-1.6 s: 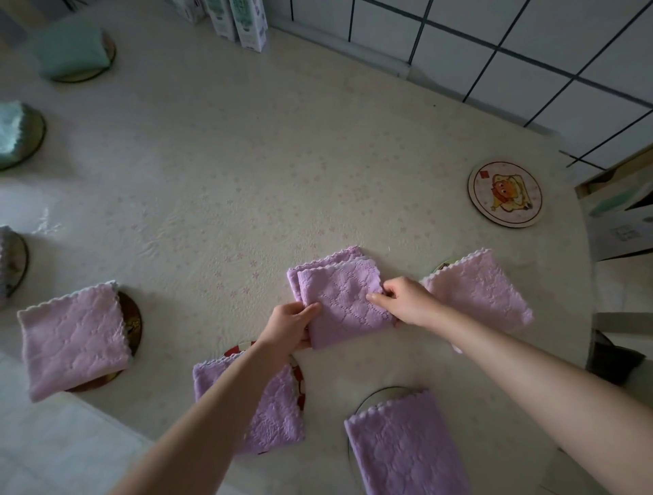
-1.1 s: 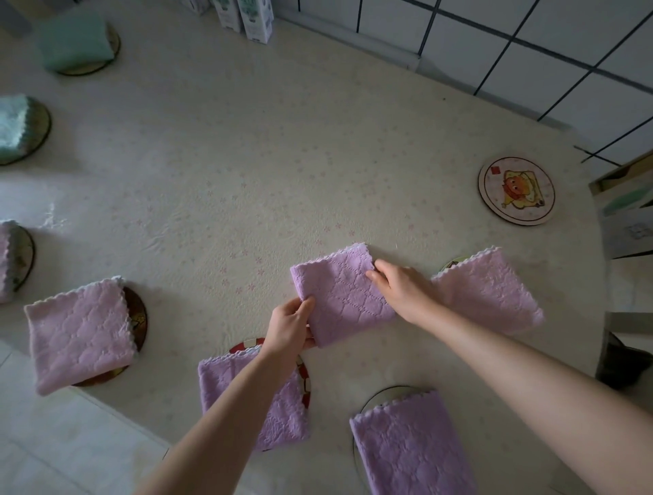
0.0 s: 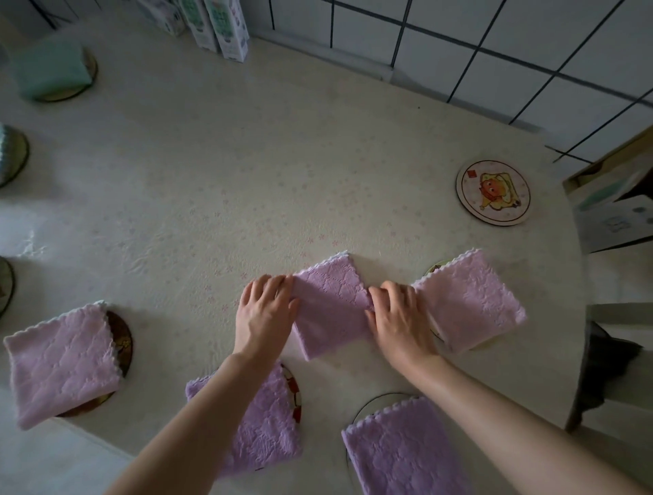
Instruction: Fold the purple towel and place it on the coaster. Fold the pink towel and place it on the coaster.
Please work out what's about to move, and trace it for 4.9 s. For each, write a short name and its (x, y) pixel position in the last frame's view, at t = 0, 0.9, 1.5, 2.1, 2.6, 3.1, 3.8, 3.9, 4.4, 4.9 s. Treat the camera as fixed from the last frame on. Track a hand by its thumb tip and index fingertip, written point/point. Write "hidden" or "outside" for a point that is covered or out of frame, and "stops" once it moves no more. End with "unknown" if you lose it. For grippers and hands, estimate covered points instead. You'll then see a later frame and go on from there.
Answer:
purple towel: (331, 304) (414, 244) (501, 187) (498, 192) (499, 190) (490, 195) (501, 192) stops
left hand: (294, 300)/(286, 279) (373, 238)/(372, 225) (464, 167)/(460, 151) (467, 176)/(463, 174) (468, 198)/(465, 194) (450, 211)/(454, 204) (432, 279)/(429, 275) (429, 284)/(427, 277) (439, 315)/(437, 307) (428, 318)/(427, 317)
right hand: (371, 311)/(378, 297) (464, 257)/(472, 258) (549, 184)/(554, 190) (546, 198)/(547, 207) (546, 172)/(551, 173) (549, 170)/(543, 177) (527, 303)/(519, 304) (520, 308)/(515, 308) (517, 285)/(521, 280) (514, 277)/(513, 273)

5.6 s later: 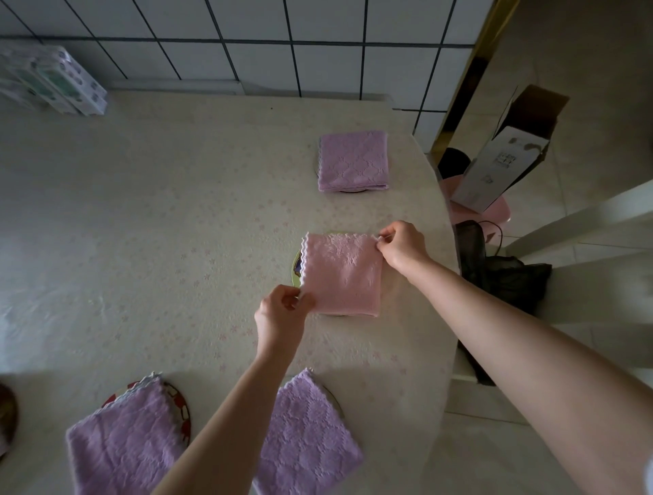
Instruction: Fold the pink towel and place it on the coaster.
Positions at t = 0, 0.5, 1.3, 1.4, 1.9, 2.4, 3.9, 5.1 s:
purple towel: (305, 439) (305, 439) (315, 423) (314, 424) (308, 425) (305, 427) (305, 433) (305, 433)
purple towel: (126, 441) (126, 441) (126, 441) (126, 441) (126, 441) (126, 441) (128, 442) (139, 440)
left hand: (310, 294)/(303, 295) (278, 336)/(280, 335) (244, 441)/(244, 426) (242, 443)/(244, 420) (252, 399)/(255, 372) (245, 397)/(250, 384) (96, 477)/(90, 489) (80, 465)/(79, 459)
right hand: (381, 238)/(382, 235) (382, 293)/(384, 288) (339, 420)/(347, 423) (336, 419)/(344, 424) (333, 461)/(331, 469) (336, 464)/(343, 468) (157, 421)/(160, 444) (159, 489)/(180, 457)

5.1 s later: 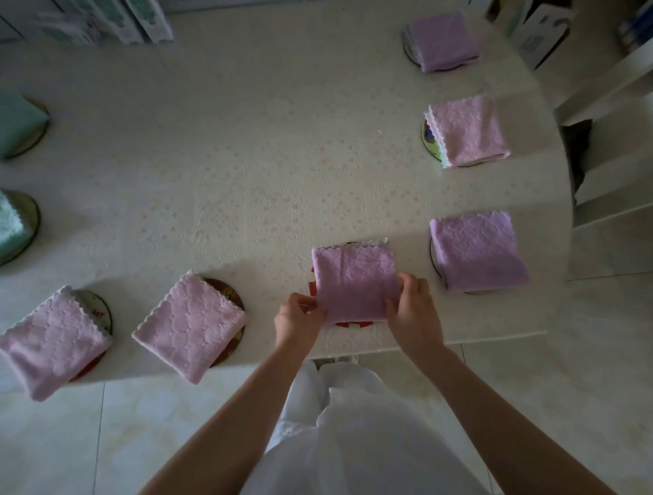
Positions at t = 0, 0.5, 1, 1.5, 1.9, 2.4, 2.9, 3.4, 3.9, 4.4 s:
purple towel: (355, 283) (372, 279) stops
pink towel: (190, 327) (190, 327) (194, 325) (192, 328) (189, 327) (203, 319) stops
left hand: (321, 307)/(317, 304) (223, 321)/(224, 316) (152, 351)/(150, 344) (153, 357)/(146, 358) (146, 343)/(156, 344) (163, 314)/(165, 295) (163, 314)/(158, 305) (73, 338)/(73, 327) (22, 377)/(20, 373) (22, 379)/(23, 377)
right hand: (395, 301)/(400, 279) (302, 304)/(300, 285) (214, 304)/(222, 290) (204, 289)/(219, 295) (202, 297)/(213, 302) (213, 322)/(237, 298) (225, 325)/(236, 299) (146, 302)/(149, 282) (72, 332)/(81, 315) (73, 320)/(74, 329)

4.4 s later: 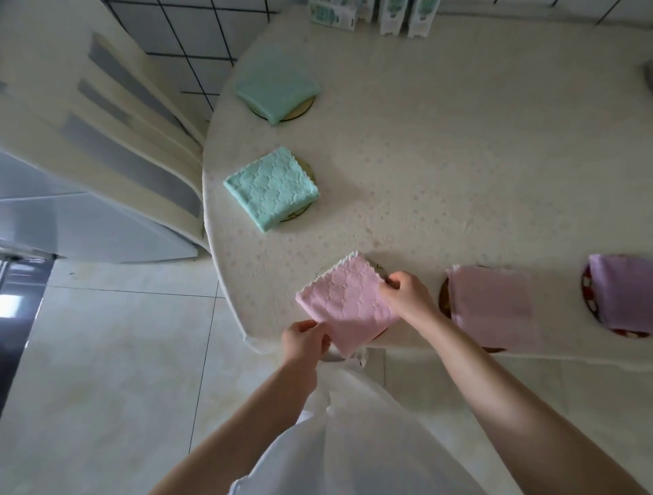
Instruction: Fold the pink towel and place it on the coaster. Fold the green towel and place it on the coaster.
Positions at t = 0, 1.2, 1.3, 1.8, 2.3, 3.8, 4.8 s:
pink towel: (347, 303) (353, 302) (354, 304) (363, 311) stops
left hand: (329, 332)/(330, 331) (314, 301)/(311, 294) (301, 294)/(301, 286) (237, 224)/(236, 219) (227, 196)/(229, 193) (244, 157)/(245, 146) (256, 85)/(255, 91)
right hand: (382, 285)/(385, 293) (392, 297)/(400, 305) (399, 281)/(402, 287) (330, 203)/(333, 206) (309, 182)/(313, 185) (307, 203)/(311, 204) (309, 77)/(315, 86)

